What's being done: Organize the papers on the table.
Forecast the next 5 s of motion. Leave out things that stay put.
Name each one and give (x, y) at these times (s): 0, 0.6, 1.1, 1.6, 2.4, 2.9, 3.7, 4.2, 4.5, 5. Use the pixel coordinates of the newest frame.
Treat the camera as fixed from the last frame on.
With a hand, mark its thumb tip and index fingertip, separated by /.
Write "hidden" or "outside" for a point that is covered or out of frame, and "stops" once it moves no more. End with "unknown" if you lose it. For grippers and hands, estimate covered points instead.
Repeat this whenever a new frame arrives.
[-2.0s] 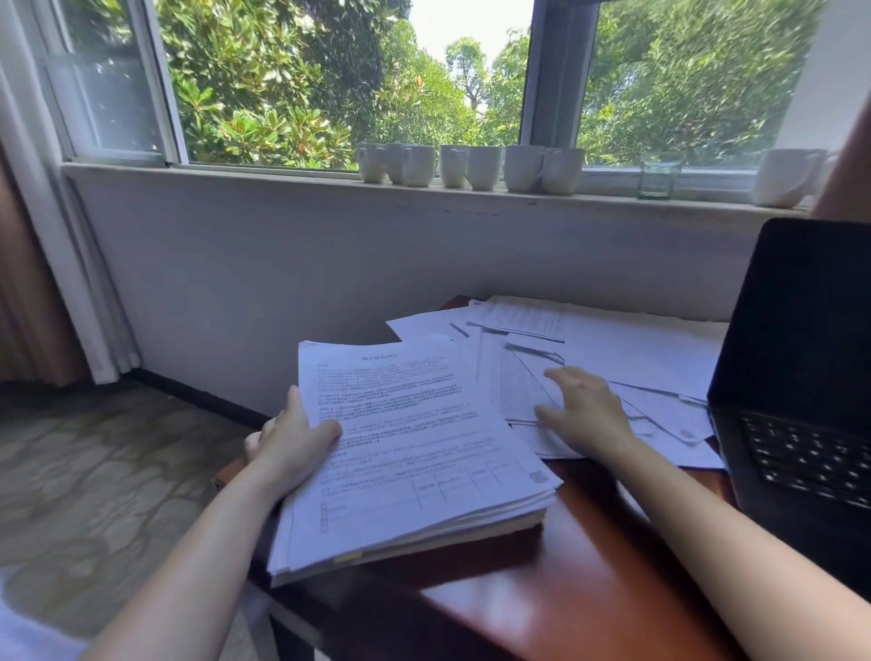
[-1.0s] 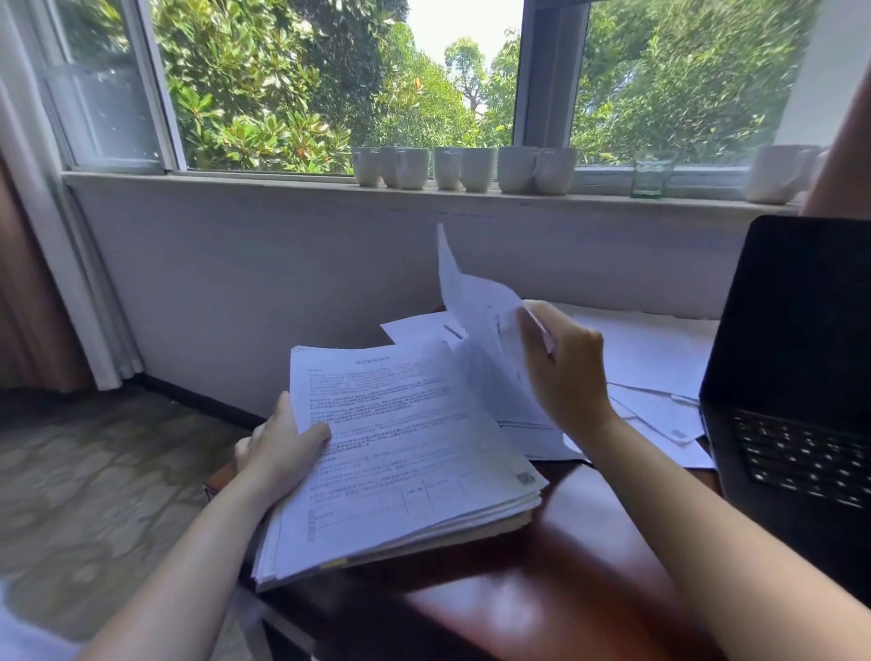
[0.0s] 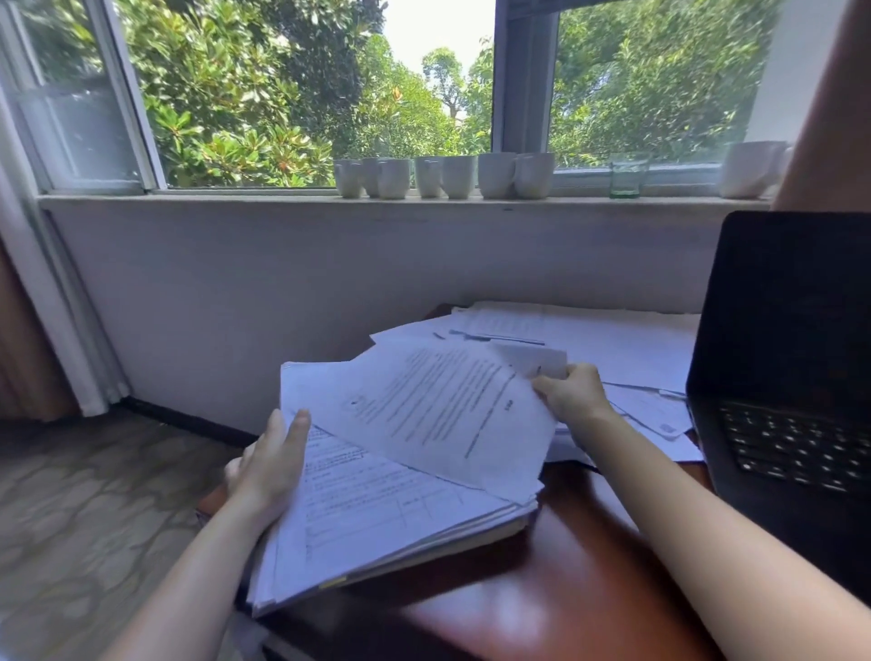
printed sheet with round stamp: (442, 406) (456, 445) (400, 431) (416, 435) (384, 455) (384, 462) (383, 466) (347, 544) (347, 544) hidden
sheet with printed table and red stamp: hidden hidden hidden hidden (514, 388) (514, 388) (510, 344) (365, 410) (363, 418) (365, 451)
left hand: (302, 413)/(298, 413) (314, 418)/(311, 419) (325, 437)/(309, 418) (327, 444)/(305, 420) (298, 405)/(314, 421) (299, 436)/(291, 417) (298, 445)/(306, 420) (268, 392)/(313, 435) (316, 420)/(312, 431) (302, 444)/(299, 432)
right hand: (528, 385)/(530, 390) (520, 339)/(527, 344) (391, 336)/(370, 332) (474, 399)/(491, 368) (424, 411)/(446, 373) (484, 432)/(504, 391) (545, 359)/(536, 348) (391, 448)/(391, 455) (357, 478)/(389, 490) (368, 597)/(323, 490)

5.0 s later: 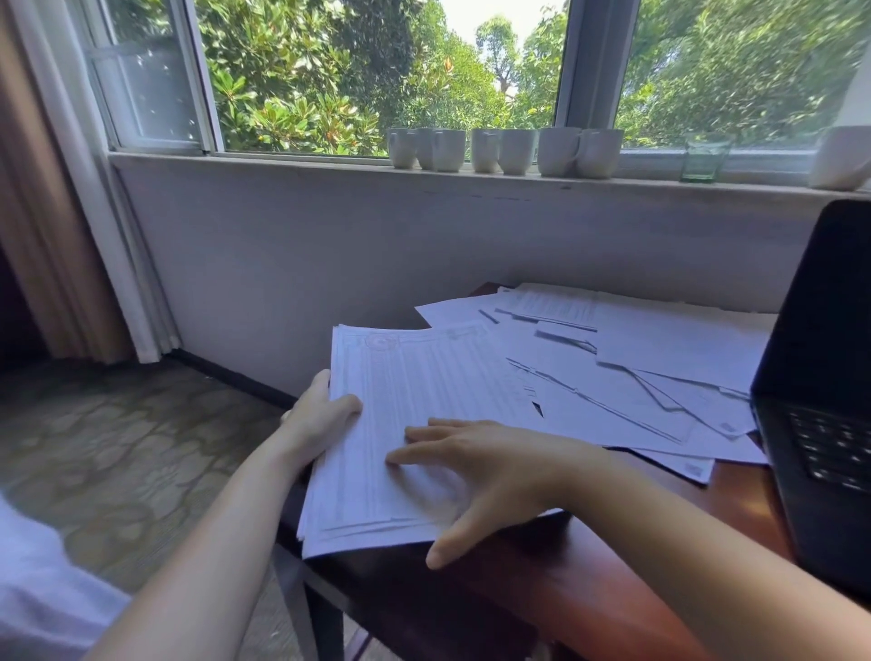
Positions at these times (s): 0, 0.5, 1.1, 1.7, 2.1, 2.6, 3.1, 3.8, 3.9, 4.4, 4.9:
blank white sheet: (599, 393) (599, 393) (599, 393) (576, 367) (582, 375) (586, 366) (552, 271) (431, 417) (430, 418) (435, 420) (436, 426)
left hand: (355, 403)/(350, 391) (358, 402)/(354, 392) (365, 402)/(349, 382) (363, 400)/(354, 372) (364, 401)/(353, 373) (366, 404)/(355, 378) (366, 403)/(347, 370) (345, 346)/(358, 404) (380, 380)/(360, 393) (368, 396)/(353, 384) (366, 399)/(353, 391)
right hand: (421, 550)/(379, 446) (409, 467)/(398, 425) (527, 372)/(526, 341) (583, 394)/(605, 392) (597, 395)/(603, 394) (618, 380)/(608, 378) (610, 291)/(618, 324) (533, 417)/(498, 385) (523, 420)/(491, 384) (557, 446)/(572, 412) (570, 432)/(591, 417)

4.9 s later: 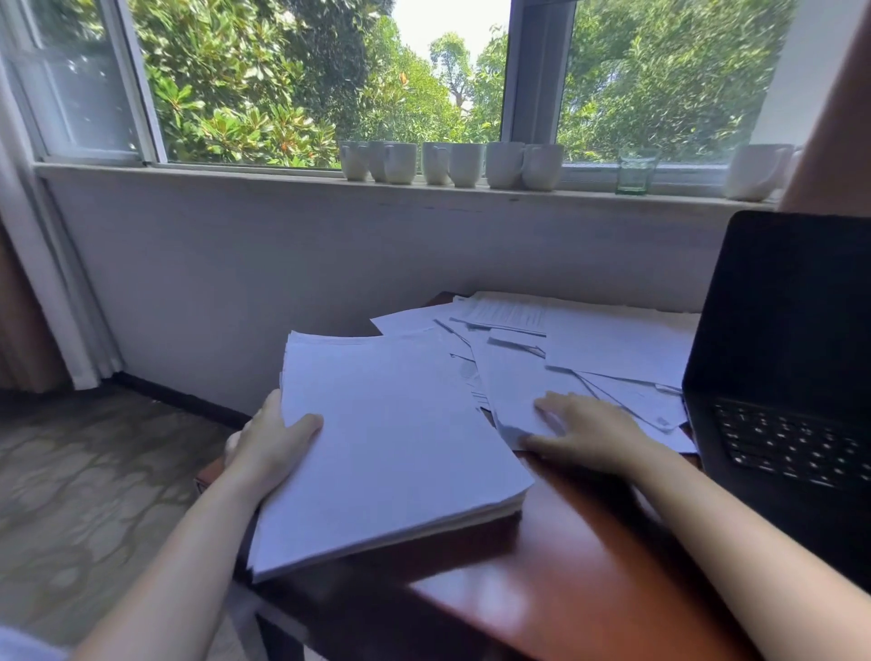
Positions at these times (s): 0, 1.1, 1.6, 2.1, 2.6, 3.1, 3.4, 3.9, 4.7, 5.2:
blank white sheet: (384, 439) (345, 501) hidden hidden hidden hidden hidden hidden hidden hidden
plain white sheet: (542, 388) (370, 370) (424, 443) (454, 406) (450, 353) (442, 316) (426, 425) (353, 471) (368, 455) (375, 448)
printed form with QR code: hidden hidden hidden (328, 432) (320, 399) (342, 419) (278, 367) (444, 470) (486, 414) (508, 395)
left hand: (314, 415)/(303, 408) (293, 350)/(328, 375) (328, 437)/(334, 408) (309, 409)/(305, 414) (275, 411)/(274, 360) (298, 432)/(300, 389) (353, 402)/(334, 405) (328, 414)/(348, 405) (279, 424)/(267, 404) (276, 437)/(283, 395)
right hand: (519, 435)/(540, 420) (383, 397)/(438, 425) (470, 413)/(480, 383) (528, 375)/(522, 388) (519, 308)/(513, 320) (524, 280)/(512, 286) (476, 345)/(492, 334) (384, 421)/(358, 425) (517, 380)/(506, 386) (542, 414)/(534, 412)

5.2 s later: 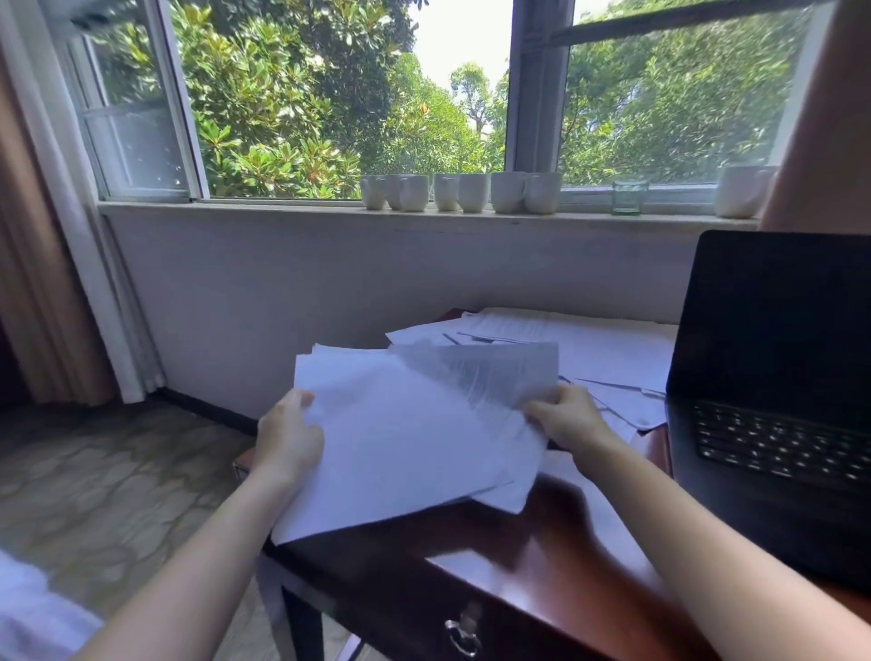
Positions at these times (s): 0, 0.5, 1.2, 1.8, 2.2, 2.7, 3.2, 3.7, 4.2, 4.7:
plain white sheet: (381, 439) (391, 429) (332, 358) (332, 358) (332, 358) hidden hidden hidden hidden hidden
printed form with QR code: (497, 395) (517, 332) (473, 357) (439, 439) (435, 450) (386, 439) (385, 434) (386, 411) (373, 414) (373, 414)
thin bunch of printed sheets: hidden hidden hidden hidden hidden hidden hidden hidden (543, 385) (565, 372)
left hand: (300, 429)/(306, 396) (318, 424)/(337, 413) (320, 375)/(294, 359) (387, 392)/(387, 380) (396, 398)/(385, 397) (311, 402)/(310, 387) (385, 551)/(385, 438) (377, 512)/(384, 436) (465, 392)/(454, 383) (477, 369)/(469, 372)
right hand: (527, 412)/(519, 410) (584, 355)/(576, 353) (560, 336)/(553, 332) (472, 340)/(466, 346) (449, 343)/(447, 348) (418, 433)/(413, 413) (427, 518)/(402, 437) (429, 498)/(413, 435) (497, 380)/(494, 382) (561, 368)/(573, 376)

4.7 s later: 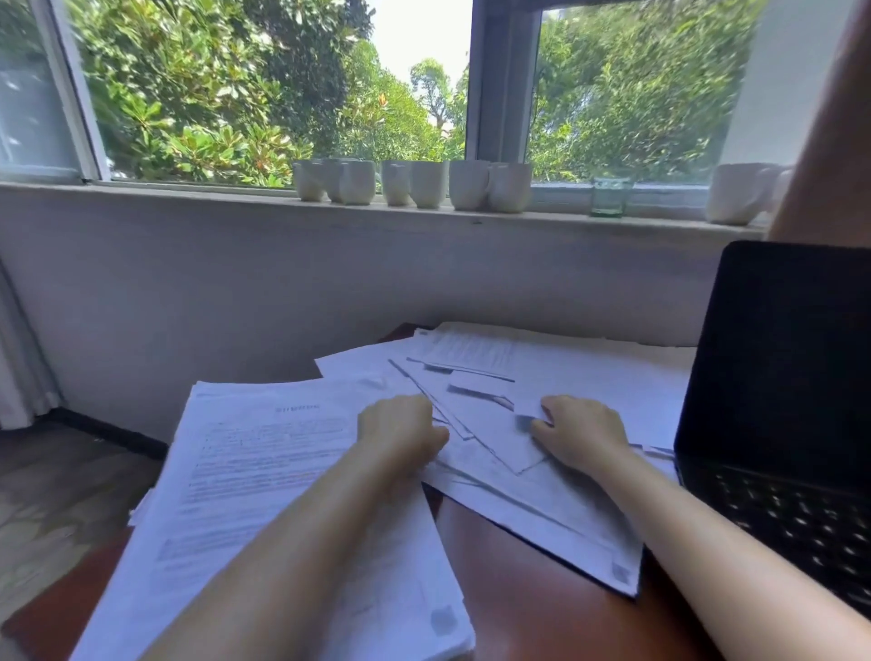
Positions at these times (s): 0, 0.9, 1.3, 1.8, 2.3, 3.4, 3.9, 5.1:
thin bunch of printed sheets: (544, 420) (419, 386) (442, 391) (462, 425) (510, 390) (473, 407) (474, 407) (466, 376)
left hand: (430, 419)/(418, 422) (414, 381)/(437, 400) (423, 418)/(434, 394) (405, 413)/(399, 419) (387, 411)/(405, 411) (392, 410)/(391, 416) (418, 424)/(400, 426) (398, 391)/(411, 365)
right hand: (538, 412)/(554, 424) (442, 420)/(447, 475) (540, 417)/(549, 392) (547, 444)/(563, 448) (615, 395)/(611, 416) (551, 418)/(531, 395) (512, 437)/(528, 458) (542, 407)/(555, 380)

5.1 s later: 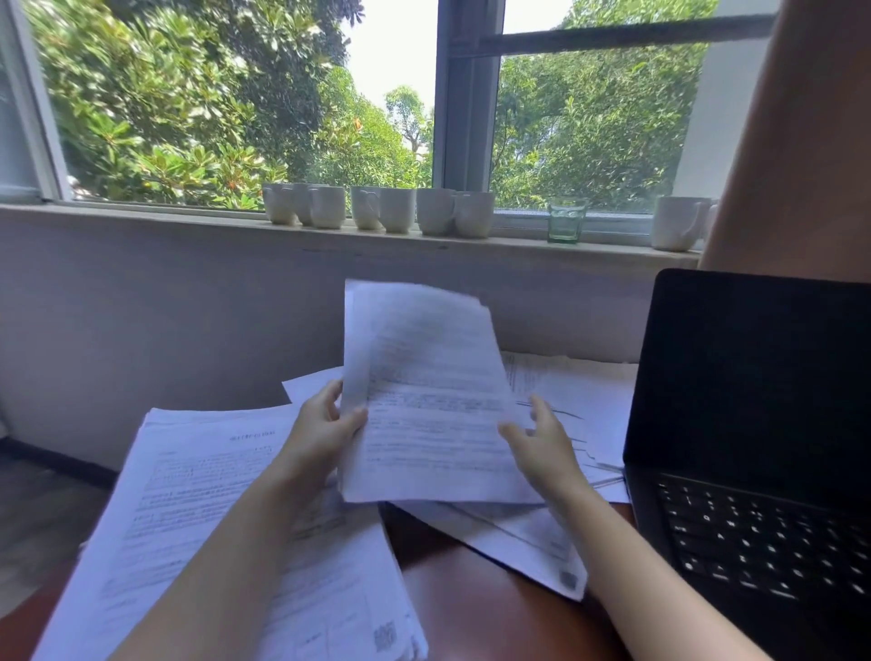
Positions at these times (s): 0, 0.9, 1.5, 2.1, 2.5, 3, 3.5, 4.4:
thin bunch of printed sheets: (429, 395) (303, 356) (235, 479) (242, 546) (262, 526) (273, 533) (245, 524) (245, 524)
white paper sheet: hidden hidden hidden (496, 413) (496, 413) (496, 413) (496, 413) (447, 370)
left hand: (362, 411)/(374, 386) (202, 346)/(176, 321) (91, 492)/(67, 455) (78, 579)/(112, 543) (141, 542)/(156, 514) (165, 538)/(140, 500) (373, 430)/(361, 420) (366, 413)/(361, 404)
right hand: (500, 423)/(514, 397) (370, 395)/(380, 352) (330, 439)/(318, 388) (325, 496)/(336, 441) (340, 498)/(346, 454) (344, 493)/(353, 451) (458, 421)/(462, 407) (476, 386)/(466, 372)

